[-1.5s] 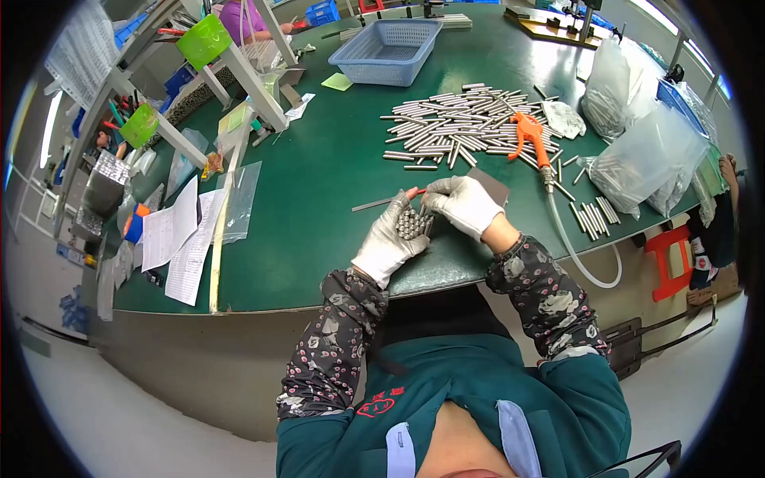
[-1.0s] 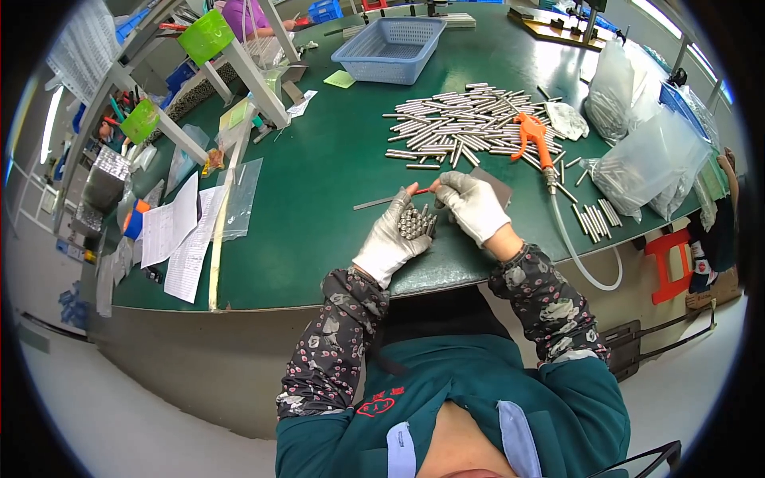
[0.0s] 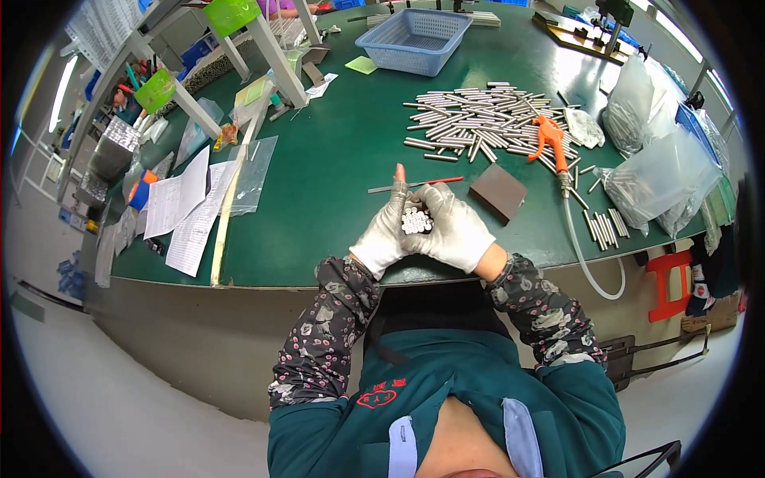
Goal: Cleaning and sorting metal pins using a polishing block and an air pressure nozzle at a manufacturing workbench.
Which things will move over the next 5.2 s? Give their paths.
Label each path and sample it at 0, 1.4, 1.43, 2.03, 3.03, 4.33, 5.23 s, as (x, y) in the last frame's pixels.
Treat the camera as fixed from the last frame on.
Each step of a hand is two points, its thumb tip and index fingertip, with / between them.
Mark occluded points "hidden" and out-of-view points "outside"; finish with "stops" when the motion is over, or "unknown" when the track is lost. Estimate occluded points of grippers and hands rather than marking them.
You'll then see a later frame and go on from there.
bundle of metal pins: (416, 219) (413, 190) (417, 185) (414, 222) (408, 210) (436, 215) (435, 216)
brown polishing block: (497, 192) (497, 192) (497, 192) (497, 192) (497, 192) (497, 192) (486, 182)
left hand: (435, 240)/(398, 164) (424, 196)/(414, 161) (424, 195)/(413, 161) (428, 213)/(430, 175) (428, 213)/(427, 179) (450, 238)/(433, 177) (444, 236)/(440, 190)
right hand: (401, 245)/(417, 203) (391, 198)/(413, 170) (395, 187)/(413, 161) (418, 226)/(396, 196) (411, 241)/(401, 174) (424, 240)/(432, 200) (479, 218)/(490, 173)

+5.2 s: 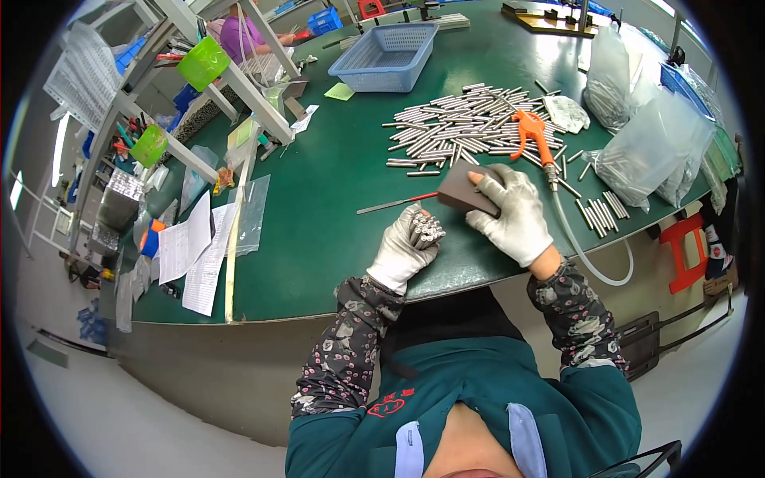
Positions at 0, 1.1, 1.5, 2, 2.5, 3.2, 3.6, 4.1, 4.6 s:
right hand: (468, 226)/(473, 180) (442, 240)/(441, 209) (423, 249)/(423, 221) (415, 246)/(420, 219) (414, 244)/(418, 219) (420, 243)/(418, 219) (429, 233)/(422, 214) (437, 229)/(430, 208) (463, 225)/(471, 179)

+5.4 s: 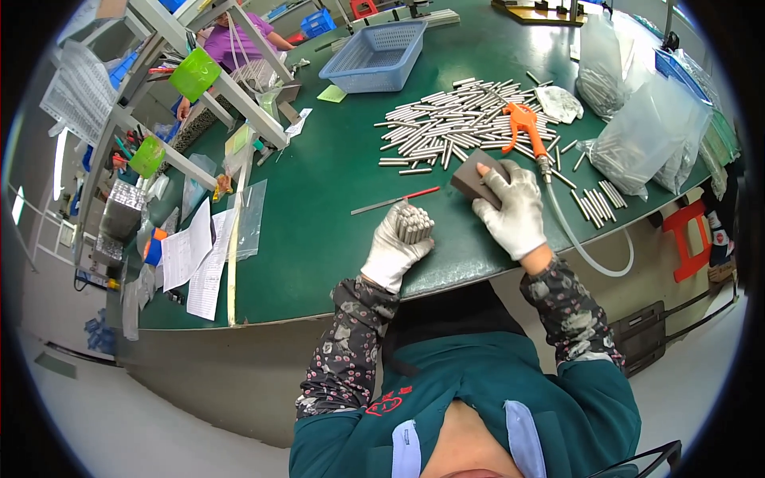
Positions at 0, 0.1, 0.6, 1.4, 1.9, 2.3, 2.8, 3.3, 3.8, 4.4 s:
bundle of metal pins: (415, 225) (416, 226) (419, 230) (425, 237) (420, 230) (418, 230) (414, 238) (416, 231) stops
brown polishing block: (480, 178) (433, 226) (438, 224) (482, 195) stops
left hand: (432, 242)/(417, 204) (432, 240)/(419, 198) (432, 224)/(429, 218) (410, 216)/(421, 223) (425, 229)/(413, 214) (433, 243)/(419, 213) (436, 256)/(416, 218) (435, 251)/(418, 211) stops
right hand: (467, 216)/(466, 177) (441, 261)/(426, 221) (444, 254)/(431, 221) (417, 257)/(434, 218) (413, 245)/(420, 220) (412, 245)/(424, 222) (410, 255)/(419, 225) (419, 247)/(419, 218) (418, 239)/(419, 212) (421, 246)/(414, 214)

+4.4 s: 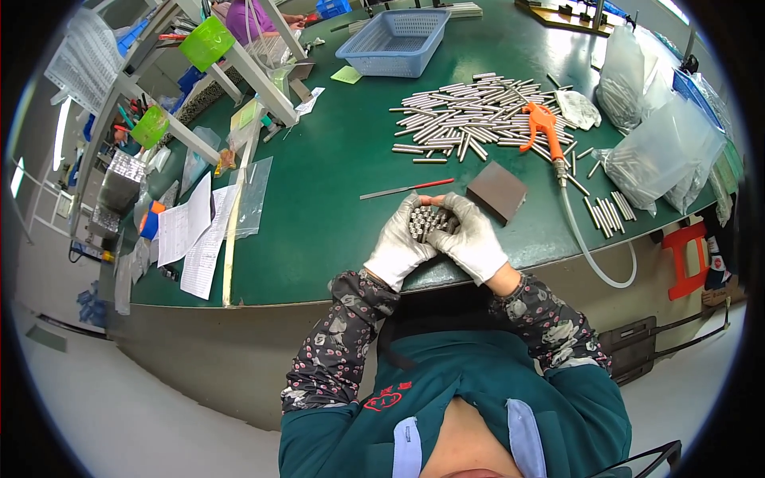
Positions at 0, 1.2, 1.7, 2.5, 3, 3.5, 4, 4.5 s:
brown polishing block: (496, 191) (488, 184) (435, 207) (453, 174) (468, 165) (489, 190) stops
single metal pin: hidden hidden hidden (461, 242) (461, 242) (461, 241) (446, 223) hidden
left hand: (447, 244)/(434, 200) (443, 245)/(431, 195) (438, 228)/(430, 188) (446, 248)/(420, 184) (444, 241)/(415, 178) (441, 246)/(415, 178) (442, 248)/(430, 188) (437, 246)/(428, 212)
right hand: (430, 238)/(426, 205) (479, 213)/(481, 170) (440, 240)/(423, 205) (450, 204)/(442, 174) (454, 191)/(455, 174) (469, 244)/(473, 229) (455, 216)/(455, 210) (441, 216)/(437, 208)

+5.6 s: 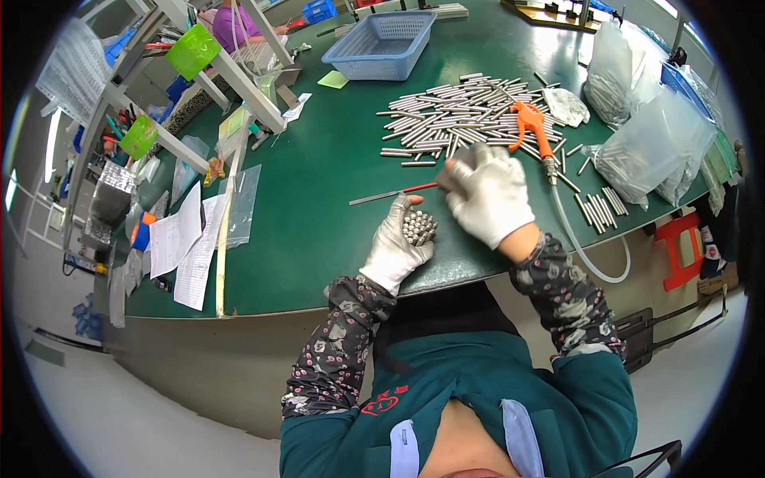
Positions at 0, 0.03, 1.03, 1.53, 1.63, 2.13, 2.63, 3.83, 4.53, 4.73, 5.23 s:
bundle of metal pins: (418, 227) (420, 227) (418, 225) (412, 230) (409, 232) (402, 231) (403, 231) stops
brown polishing block: (464, 173) (465, 173) (487, 183) (483, 198) stops
left hand: (438, 250)/(421, 200) (439, 251)/(424, 201) (432, 242)/(426, 202) (435, 253)/(419, 190) (427, 257)/(406, 188) (426, 256)/(386, 184) (427, 256)/(389, 183) (433, 249)/(393, 181) (433, 248)/(395, 182) (430, 249)/(396, 183) (420, 246)/(389, 181)
right hand: (447, 209)/(442, 177) (454, 197)/(452, 165) (476, 206)/(477, 173) (420, 243)/(418, 221) (417, 246)/(414, 224) (409, 246)/(408, 223) (411, 250)/(412, 221) (412, 240)/(412, 215) (417, 244)/(414, 217) (418, 243)/(414, 218) (468, 219)/(468, 182)

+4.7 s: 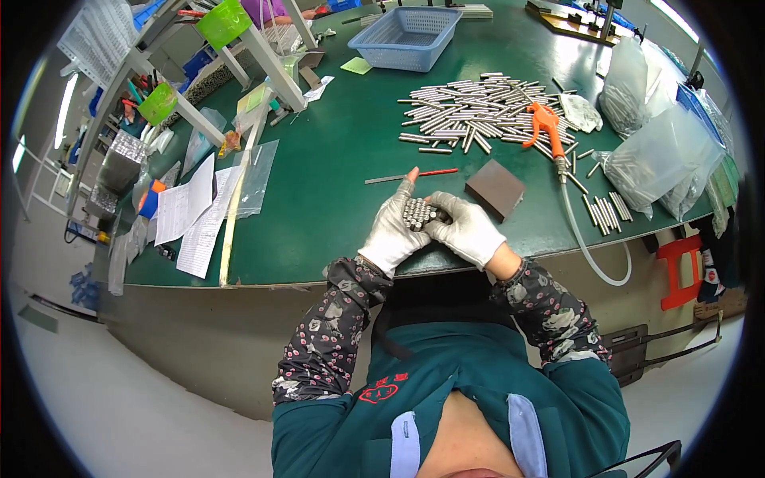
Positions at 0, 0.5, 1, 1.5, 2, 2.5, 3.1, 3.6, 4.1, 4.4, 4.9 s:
bundle of metal pins: (420, 214) (419, 214) (409, 231) (427, 215) (419, 218) (422, 217) (426, 216) (422, 220) (418, 224) hidden hidden
brown polishing block: (495, 189) (491, 187) (430, 206) (474, 181) (481, 183) (481, 183) (475, 187) (396, 173) (407, 156) (400, 180) (401, 189)
left hand: (440, 235)/(412, 168) (430, 232)/(405, 165) (440, 231)/(402, 168) (431, 233)/(402, 163) (435, 229)/(404, 165) (440, 222)/(430, 182) (430, 235)/(427, 200) (433, 224)/(433, 194) (431, 241)/(430, 208) (435, 224)/(426, 188) (423, 210)/(432, 188)
right hand: (429, 228)/(427, 203) (479, 210)/(482, 173) (426, 238)/(412, 211) (461, 194)/(464, 169) (423, 216)/(420, 206) (419, 205)/(415, 191) (465, 215)/(476, 162) (402, 211)/(385, 170) (414, 191)/(403, 149) (408, 214)/(395, 177) (409, 224)/(393, 184)

